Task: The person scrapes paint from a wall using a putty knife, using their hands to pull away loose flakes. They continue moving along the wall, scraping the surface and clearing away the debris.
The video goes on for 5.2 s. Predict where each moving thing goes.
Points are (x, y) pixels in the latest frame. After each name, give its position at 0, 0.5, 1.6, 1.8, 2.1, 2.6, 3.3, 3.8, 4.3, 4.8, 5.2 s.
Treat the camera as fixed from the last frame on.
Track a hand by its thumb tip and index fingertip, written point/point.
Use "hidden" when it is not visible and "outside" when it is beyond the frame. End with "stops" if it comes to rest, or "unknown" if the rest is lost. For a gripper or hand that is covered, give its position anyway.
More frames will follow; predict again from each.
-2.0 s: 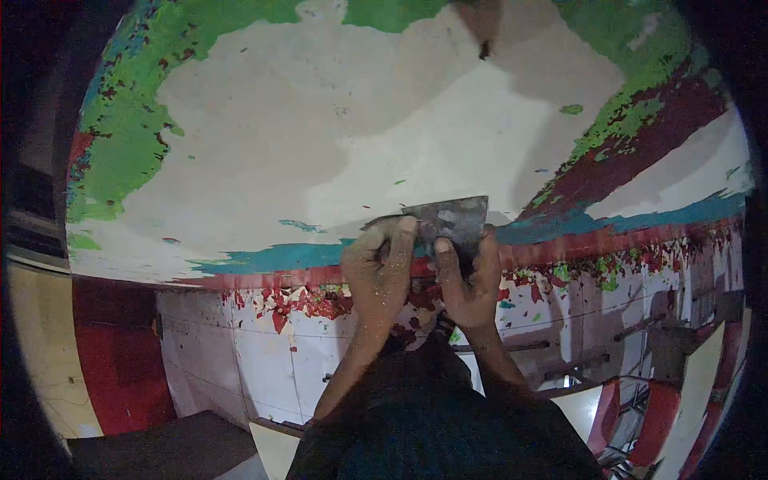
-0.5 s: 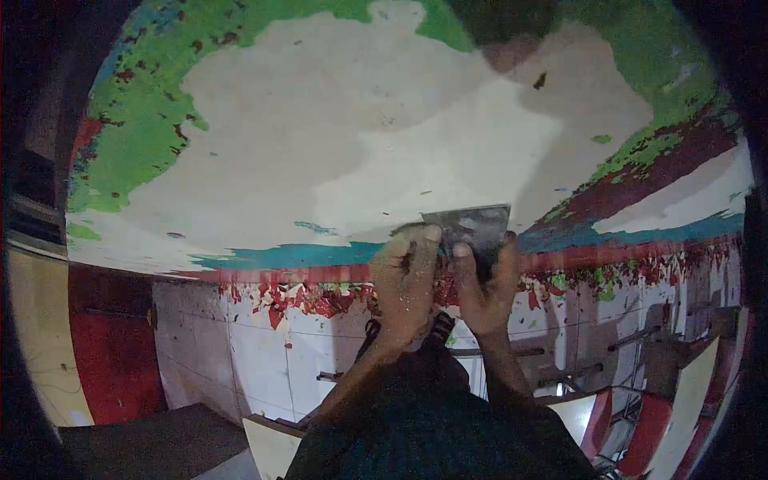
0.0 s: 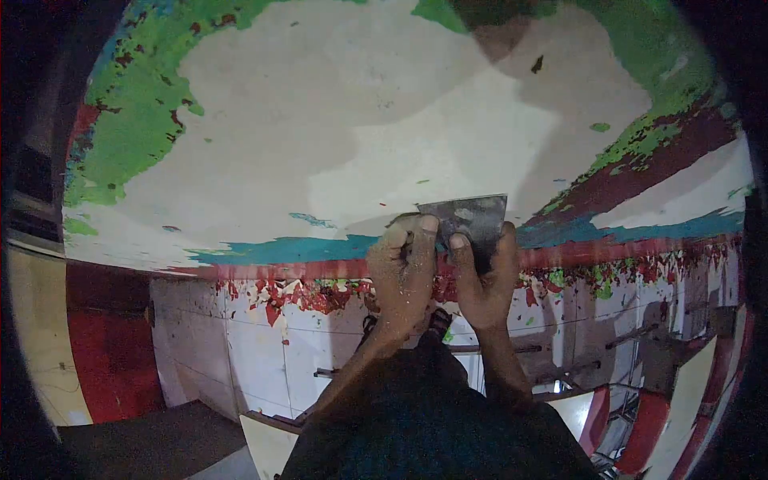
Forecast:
metal putty knife: (469, 230) (468, 232) (471, 233) (473, 234) (467, 234) (467, 236) (468, 234) (465, 235) (464, 238) (465, 236) (454, 257)
left hand: (427, 224)/(432, 230) (427, 223)/(433, 234) (426, 225)/(432, 232) (427, 225)/(432, 231) (425, 227)/(429, 233) (426, 226)/(431, 232) (429, 225)/(433, 233) (421, 226)/(418, 227) (417, 227)/(409, 207) (420, 238)/(416, 205) (410, 258)/(403, 234)
right hand: (459, 241)/(470, 227) (458, 246)/(467, 230) (458, 245)/(475, 224) (457, 246)/(474, 225) (453, 246)/(472, 224) (453, 251)/(469, 232) (455, 251)/(476, 225) (452, 247)/(474, 223) (451, 249)/(465, 231) (449, 243)/(463, 226) (436, 260)/(451, 240)

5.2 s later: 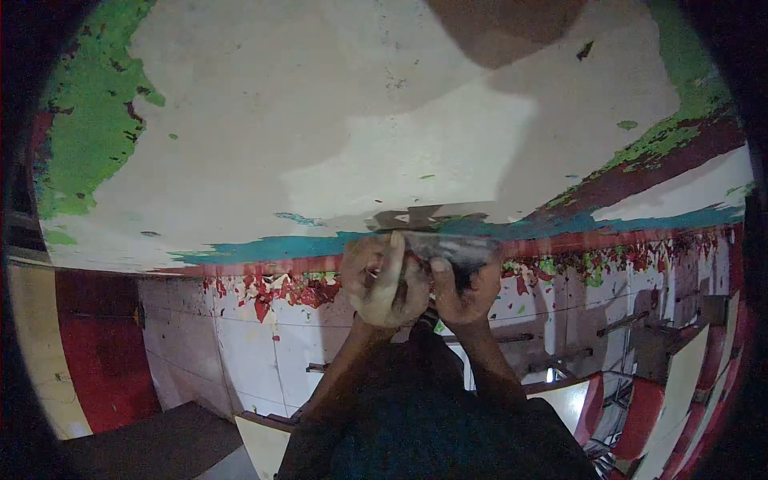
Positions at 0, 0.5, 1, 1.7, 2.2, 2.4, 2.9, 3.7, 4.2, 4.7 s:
metal putty knife: (455, 257) (461, 237) (456, 233) (457, 229) (460, 238) (455, 257) (443, 234) (438, 230) (437, 233) (442, 237)
left hand: (407, 259)/(400, 234) (408, 234)/(395, 237) (394, 222)/(399, 210) (410, 217)/(416, 204) (418, 232)/(422, 219) (400, 241)/(409, 242) (372, 223)/(362, 213) (382, 219)/(383, 210) (382, 221)/(385, 214) (383, 220)/(388, 219)
right hand: (435, 260)/(450, 237) (443, 249)/(457, 229) (442, 245)/(458, 222) (441, 240)/(461, 218) (437, 249)/(462, 220) (440, 260)/(448, 239) (426, 246)/(438, 226) (422, 238)/(439, 218) (419, 242)/(430, 222) (424, 246)/(436, 226)

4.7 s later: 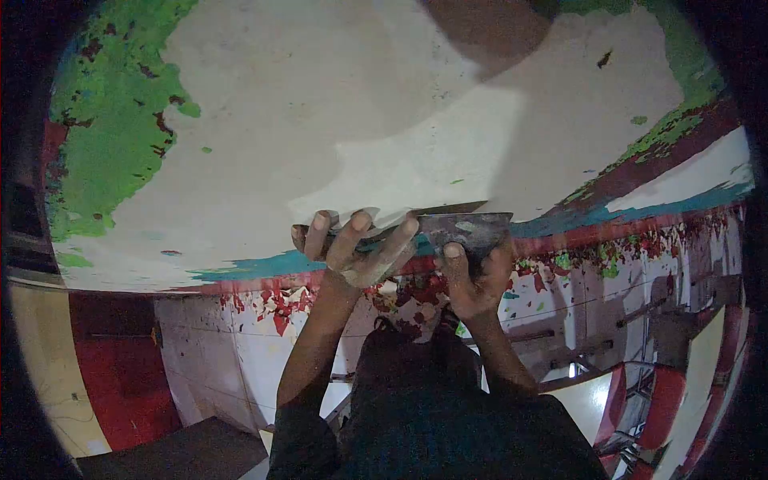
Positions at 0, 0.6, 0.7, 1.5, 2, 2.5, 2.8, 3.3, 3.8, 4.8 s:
metal putty knife: (467, 239) (498, 250) (493, 250) (477, 249) (474, 246) (472, 246) (473, 248) (474, 253) (472, 247) (477, 246)
left hand: (409, 226)/(417, 224) (407, 265)/(402, 271) (402, 261)/(401, 262) (422, 247)/(432, 231) (427, 248)/(427, 226) (424, 249)/(429, 229) (425, 250)/(433, 230) (423, 254)/(431, 234) (423, 250)/(430, 226) (430, 254)/(435, 233)
right hand: (450, 249)/(460, 229) (482, 255)/(499, 232) (479, 256)/(492, 238) (467, 254)/(480, 238) (463, 250)/(474, 239) (458, 250)/(472, 240) (459, 250)/(471, 242) (460, 254)/(474, 245) (461, 251)/(479, 238) (464, 250)/(474, 235)

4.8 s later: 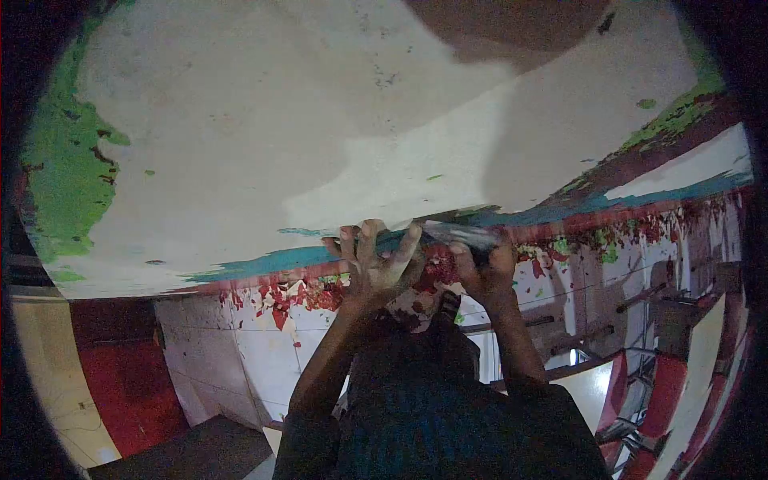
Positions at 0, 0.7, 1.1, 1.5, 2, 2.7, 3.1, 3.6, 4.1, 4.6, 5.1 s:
metal putty knife: (466, 241) (469, 244) (481, 259) (489, 263) (575, 235) (523, 244) (534, 261) (516, 263) (460, 243) (451, 235) (497, 232)
left hand: (418, 249)/(420, 229) (412, 235)/(406, 236) (406, 229)/(405, 224) (421, 238)/(429, 226) (463, 292)/(473, 270) (467, 282)/(455, 251) (451, 275)/(449, 276) (430, 285)/(447, 260) (399, 237)/(393, 240) (408, 233)/(393, 235) (406, 258)/(396, 245)
right hand: (452, 246)/(462, 230) (455, 255)/(472, 234) (469, 269)/(479, 252) (481, 270)/(491, 257) (573, 233)/(580, 217) (526, 262)/(535, 237) (535, 280)/(537, 251) (516, 279)/(525, 256) (454, 255)/(469, 236) (457, 241)/(472, 224) (481, 236)/(493, 218)

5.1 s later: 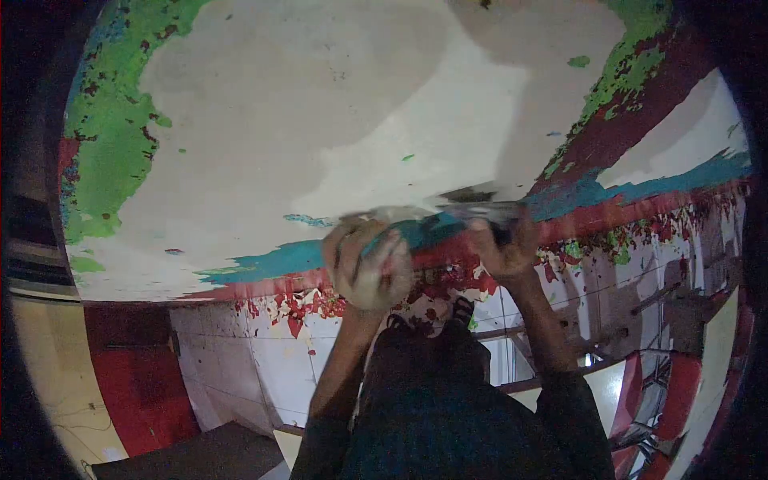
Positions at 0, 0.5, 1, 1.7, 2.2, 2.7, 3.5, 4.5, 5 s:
metal putty knife: (487, 217) (500, 212) (486, 187) (448, 200) (446, 204) (432, 198) (360, 203) (254, 233) (256, 213)
left hand: (401, 241)/(390, 227) (422, 215)/(414, 201) (420, 192)/(409, 201) (407, 208)/(396, 222) (329, 266)/(332, 276) (336, 280)/(330, 287) (249, 320)/(269, 314) (209, 323)/(219, 320) (201, 319)/(219, 319)
right hand: (472, 221)/(483, 205) (480, 223)/(498, 200) (465, 191)/(477, 177) (443, 206)/(452, 191) (440, 203)/(448, 185) (425, 204)/(436, 189) (354, 216)/(367, 193) (238, 232)/(266, 203) (237, 217)/(273, 199)

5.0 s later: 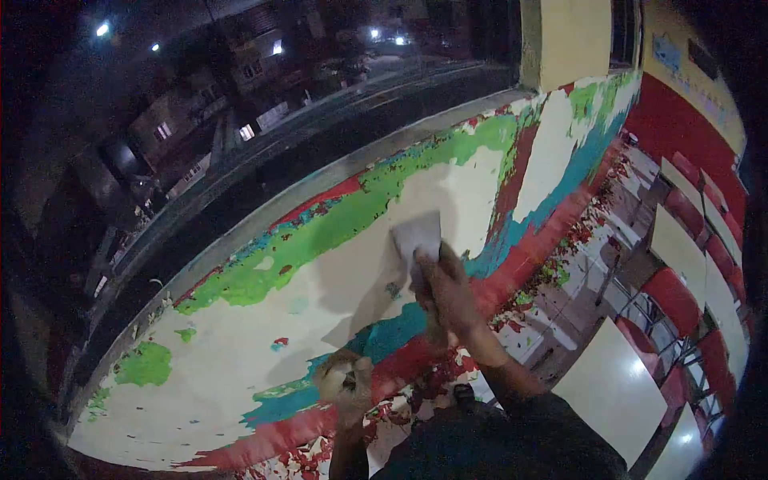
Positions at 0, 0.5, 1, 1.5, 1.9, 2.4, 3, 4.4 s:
metal putty knife: (420, 247) (416, 236) (434, 260) (473, 206) (474, 209) (479, 207) (476, 197) (480, 211)
left hand: (359, 356)/(361, 364) (395, 307)/(384, 296) (440, 243)/(433, 244) (477, 209)/(467, 209) (483, 212)/(473, 220) (483, 215)/(472, 212) (481, 212)/(474, 221) (477, 200)/(473, 216)
right hand: (422, 243)/(418, 245) (419, 251)/(413, 239) (442, 324)/(456, 288) (481, 267)/(488, 232) (487, 266)/(494, 229) (496, 265)/(502, 226) (497, 258)/(500, 224) (508, 251)/(500, 255)

